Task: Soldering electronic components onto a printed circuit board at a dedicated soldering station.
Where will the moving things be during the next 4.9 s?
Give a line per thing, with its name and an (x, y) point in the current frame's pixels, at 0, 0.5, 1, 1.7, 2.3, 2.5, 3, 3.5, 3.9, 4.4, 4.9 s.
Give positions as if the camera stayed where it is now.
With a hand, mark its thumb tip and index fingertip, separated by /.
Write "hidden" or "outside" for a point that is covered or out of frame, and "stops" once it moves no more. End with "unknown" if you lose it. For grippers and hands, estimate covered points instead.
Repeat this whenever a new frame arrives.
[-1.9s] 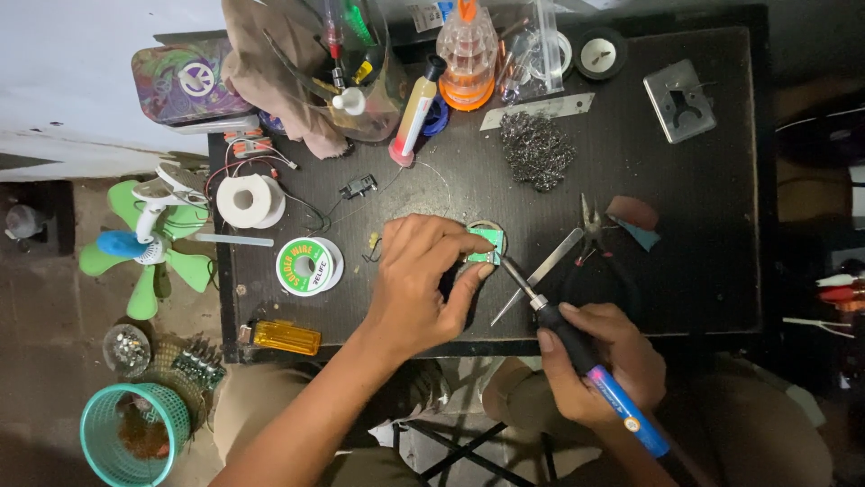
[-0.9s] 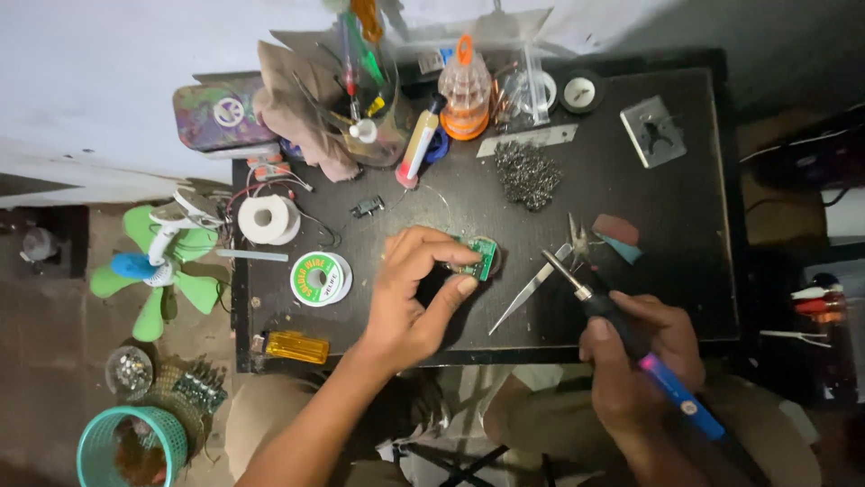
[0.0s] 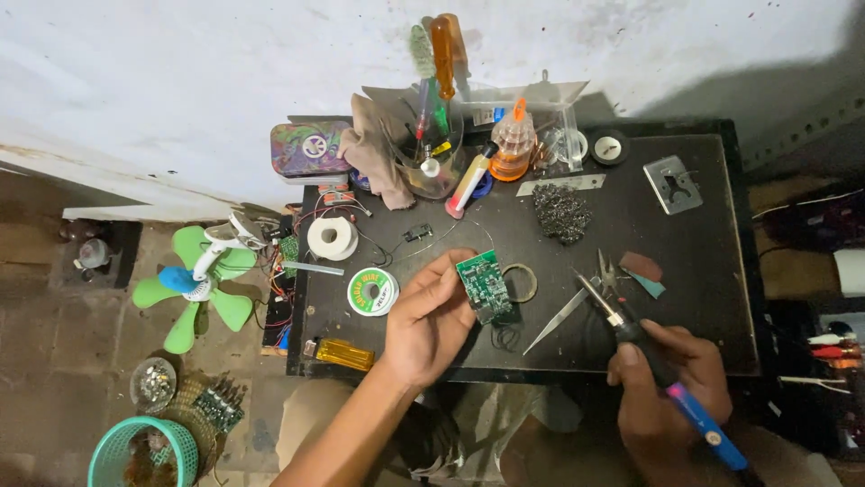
green circuit board: (485, 285) (486, 293) (485, 294) (518, 292) (559, 302) (571, 308) (574, 323) (575, 328) (589, 311) (536, 302) (521, 298)
blue and black soldering iron: (665, 379) (666, 379) (667, 379) (657, 373) (626, 350) (640, 356) (649, 357) (654, 348) (661, 329) (681, 304) (672, 311)
left hand: (455, 273)/(479, 262) (453, 274)/(478, 263) (452, 274)/(477, 265) (493, 283)/(509, 272) (542, 300)/(549, 289) (545, 307)/(550, 292) (558, 307)/(553, 294) (556, 306)/(551, 300) (547, 297)/(546, 266) (514, 276)/(514, 271) (501, 277)/(498, 263)
right hand: (630, 345)/(650, 327) (629, 344)/(648, 328) (631, 344)/(649, 327) (630, 340)/(649, 316) (568, 338)/(617, 291) (581, 348)/(627, 293) (592, 354)/(632, 297) (609, 351)/(631, 292) (638, 332)/(637, 279) (656, 296)/(665, 256) (646, 294)/(640, 280)

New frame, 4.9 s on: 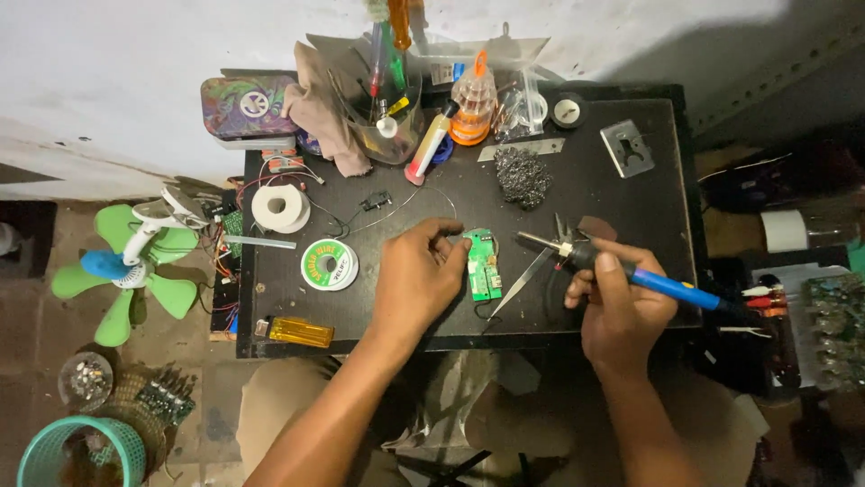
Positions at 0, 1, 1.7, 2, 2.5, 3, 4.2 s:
blue and black soldering iron: (626, 271) (600, 277) (594, 273) stops
left hand: (463, 244)/(458, 230) (494, 304)/(475, 232) stops
right hand: (602, 255)/(596, 243) (574, 260)/(569, 257) stops

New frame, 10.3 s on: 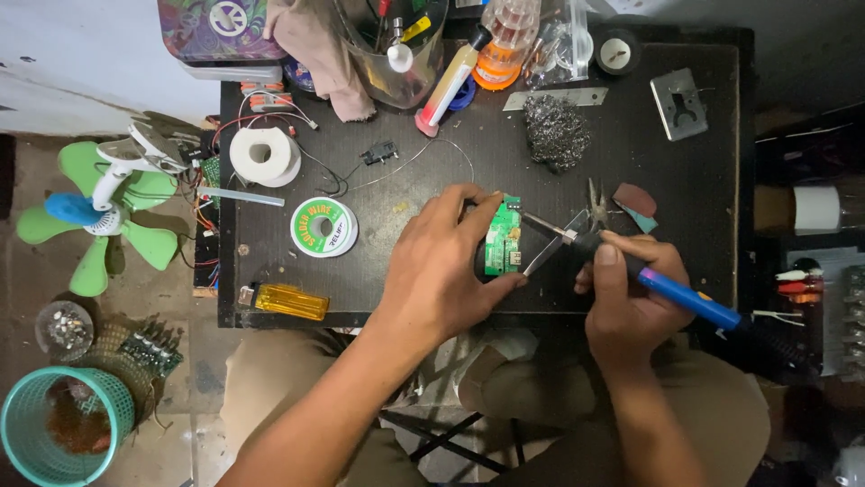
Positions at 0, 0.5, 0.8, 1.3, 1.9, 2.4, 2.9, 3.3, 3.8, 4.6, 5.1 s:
green circuit board: (503, 237) (503, 237) (503, 237) (501, 234) (522, 244) (558, 260) (563, 265) (563, 258) (495, 224) (513, 229) (511, 213)
blue and black soldering iron: (635, 268) (637, 270) (636, 270) (668, 274) (632, 267) (635, 286) (645, 291) (653, 295) (753, 242) (699, 142) (709, 163)
left hand: (513, 282)/(499, 197) (513, 282)/(498, 197) (512, 283)/(499, 197) (511, 282)/(502, 187) (510, 245)/(495, 189) (548, 265)/(533, 202) (551, 271)/(538, 205) (551, 257)/(552, 238) (495, 201)/(509, 197) (517, 191)/(529, 205) (505, 178)/(525, 178)
right hand: (612, 246)/(605, 242) (611, 244)/(605, 243) (613, 247)/(607, 243) (645, 252)/(676, 203) (569, 238)/(616, 213) (573, 244)/(608, 235) (585, 243)/(622, 241) (588, 254)/(632, 248) (766, 210)/(763, 168) (726, 143)/(689, 136) (736, 172)/(687, 159)

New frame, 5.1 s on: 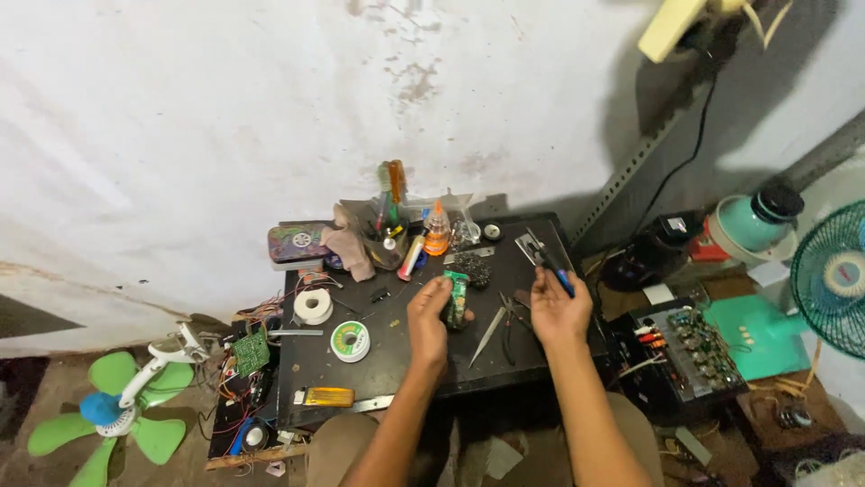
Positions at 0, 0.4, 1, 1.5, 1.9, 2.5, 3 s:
green circuit board: (456, 299) (456, 292) (470, 233) (466, 258) (468, 267) stops
left hand: (448, 281)/(458, 282) (450, 278)/(463, 265) (463, 249)/(452, 229) (441, 262)/(452, 249) (448, 269)/(457, 258) stops
right hand: (567, 271)/(548, 273) (494, 269)/(490, 260) (465, 263)/(477, 225) (450, 269)/(460, 236) (455, 270)/(464, 241) stops

